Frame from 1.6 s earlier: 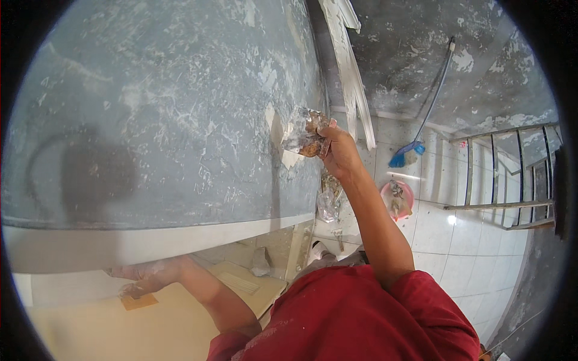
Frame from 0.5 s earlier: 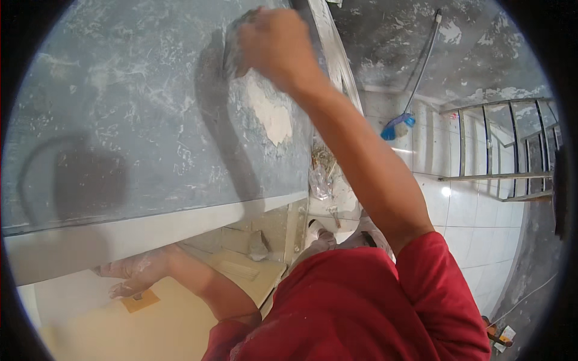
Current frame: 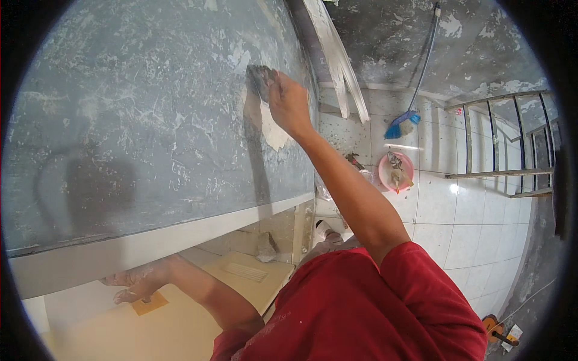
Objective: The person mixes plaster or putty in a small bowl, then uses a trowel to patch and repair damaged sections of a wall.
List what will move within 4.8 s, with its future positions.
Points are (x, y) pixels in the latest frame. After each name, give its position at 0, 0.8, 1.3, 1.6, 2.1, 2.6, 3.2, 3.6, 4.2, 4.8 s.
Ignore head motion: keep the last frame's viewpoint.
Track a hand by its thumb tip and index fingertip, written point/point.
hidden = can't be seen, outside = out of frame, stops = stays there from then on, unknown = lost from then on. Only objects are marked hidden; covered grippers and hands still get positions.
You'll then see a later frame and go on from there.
wide rusty metal scraper blade: (259, 82) (259, 94) (272, 75) (239, 57) (254, 45) (335, 120) (267, 162) (366, 171) (310, 125) (288, 112)
left hand: (112, 303)/(89, 264) (113, 306)/(94, 269) (113, 300)/(91, 262) (111, 305)/(89, 266) (113, 298)/(88, 259) (191, 290)/(179, 275) (324, 327)/(321, 330) (325, 314)/(319, 316) (368, 324)/(365, 326) (367, 314)/(361, 317)
right hand: (273, 83)/(272, 76) (261, 76)/(268, 88) (275, 61)/(280, 66) (250, 41)/(253, 53) (259, 36)/(258, 41) (350, 119)/(344, 107) (276, 167)/(258, 171) (366, 170)/(364, 168) (317, 120)/(312, 114) (293, 105)/(290, 104)

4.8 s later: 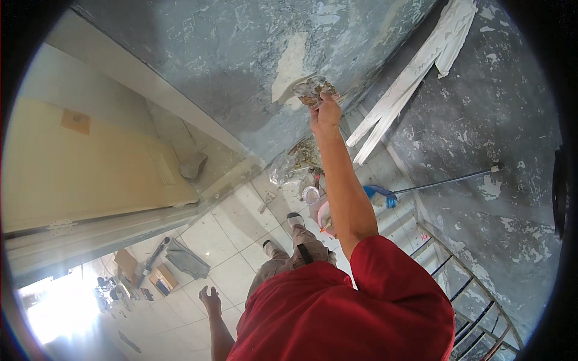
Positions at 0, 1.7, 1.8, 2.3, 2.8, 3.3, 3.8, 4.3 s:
wide rusty metal scraper blade: (313, 92) (325, 58) (335, 45) (330, 38) (301, 90) (292, 84) (282, 86) (291, 85)
left hand: (212, 288)/(206, 286) (223, 294)/(217, 292) (226, 295)/(219, 293) (221, 289)/(215, 288) (224, 299)/(218, 297) (221, 299)/(216, 298) stops
right hand: (323, 92)/(322, 89) (326, 80)/(332, 69) (333, 49)/(337, 41) (339, 43)/(330, 38) (305, 90)/(305, 85) (299, 89)/(298, 79) (287, 93)/(283, 87) (294, 92)/(292, 90)

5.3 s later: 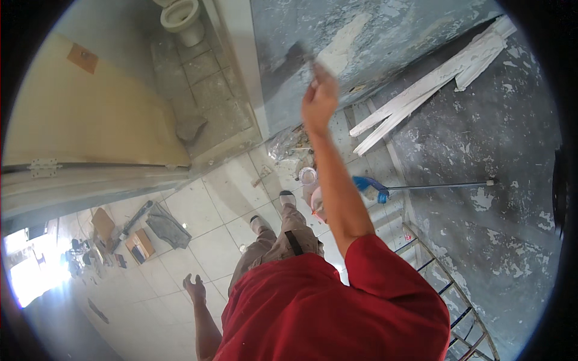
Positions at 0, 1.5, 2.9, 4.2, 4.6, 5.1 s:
wide rusty metal scraper blade: (314, 70) (320, 95) (337, 81) (343, 71) (344, 68) (348, 69)
left hand: (197, 276)/(190, 274) (184, 278)/(179, 269) (198, 273)/(191, 266) (203, 276)/(195, 269) stops
right hand: (317, 80)/(315, 65) (326, 94)/(321, 95) (340, 79)/(336, 83) (351, 70)/(345, 72) (355, 67)/(349, 70) (357, 69)/(351, 71)

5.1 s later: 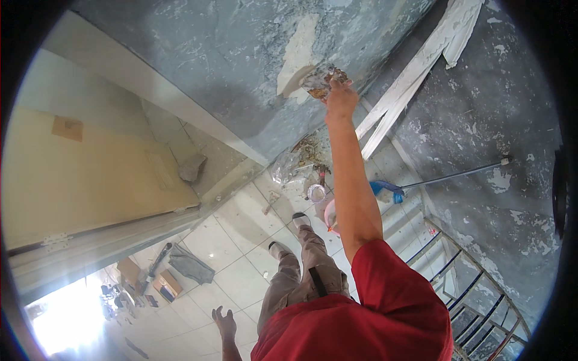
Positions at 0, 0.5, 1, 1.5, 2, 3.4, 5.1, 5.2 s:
wide rusty metal scraper blade: (324, 81) (319, 79) (316, 70) (314, 144) (337, 167) (313, 223) (292, 246) (291, 238)
narrow putty knife with handle: (271, 201) (271, 201) (271, 201) (271, 201) (271, 201) (276, 216) (249, 240) (259, 244)
left hand: (229, 312)/(220, 308) (229, 309)/(220, 304) (227, 309)/(218, 304) (244, 262)/(228, 246) (254, 238)/(232, 217) (277, 229)/(275, 224) (241, 279)/(245, 290) (249, 276)/(252, 289)
right hand: (334, 79)/(329, 82) (329, 77)/(323, 80) (326, 72)/(326, 71) (332, 147)/(324, 136) (350, 172)/(345, 159) (319, 228)/(318, 218) (308, 241)/(298, 230) (304, 233)/(293, 224)

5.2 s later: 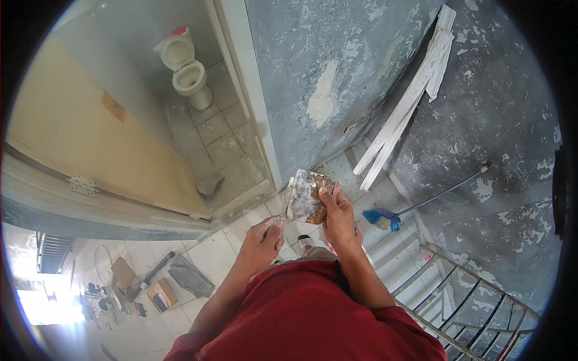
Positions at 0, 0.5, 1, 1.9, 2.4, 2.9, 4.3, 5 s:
wide rusty metal scraper blade: (312, 197) (317, 198) (313, 198) (312, 197) (307, 196) (331, 170) (327, 187) (336, 177)
narrow putty knife with handle: (285, 208) (287, 209) (285, 215) (270, 197) (281, 225) (275, 211) (287, 177) (283, 182)
left hand: (278, 223)/(278, 239) (279, 226)/(280, 239) (272, 229)/(272, 237) (265, 217)/(258, 209) (284, 233)/(281, 224) (268, 235)/(264, 227) (278, 202)/(273, 189) (265, 197)/(278, 185)
right hand: (322, 191)/(314, 187) (329, 191)/(321, 187) (320, 189)/(314, 187) (329, 192)/(324, 187) (319, 192)/(314, 188) (346, 170)/(341, 161) (342, 191)/(335, 192) (350, 179)/(343, 174)

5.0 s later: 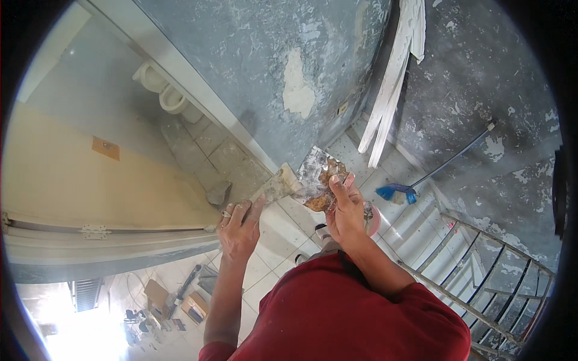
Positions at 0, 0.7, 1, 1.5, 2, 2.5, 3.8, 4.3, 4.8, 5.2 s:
wide rusty metal scraper blade: (321, 179) (328, 124) (323, 102) (318, 91) (314, 87) (332, 83) (331, 53) (320, 60) (317, 61) (341, 40)
narrow putty knife with handle: (273, 190) (241, 226) (243, 274) (245, 290) (252, 287) (254, 286) (259, 294) (250, 288) stops
left hand: (254, 212)/(262, 199) (241, 244)/(237, 238) (248, 285)/(245, 283) (250, 298)/(247, 299) (257, 296)/(254, 295) (259, 295)/(257, 297) (263, 302)/(261, 304) (255, 297)/(253, 300) (254, 296)/(249, 295) (258, 296)/(255, 297)
right hand: (336, 178)/(329, 173) (336, 123)/(337, 119) (330, 101)/(328, 99) (321, 92)/(319, 93) (316, 83)/(314, 88) (336, 77)/(335, 78) (336, 56)/(337, 50) (319, 52)/(317, 52) (321, 53)/(317, 51) (341, 45)/(340, 40)

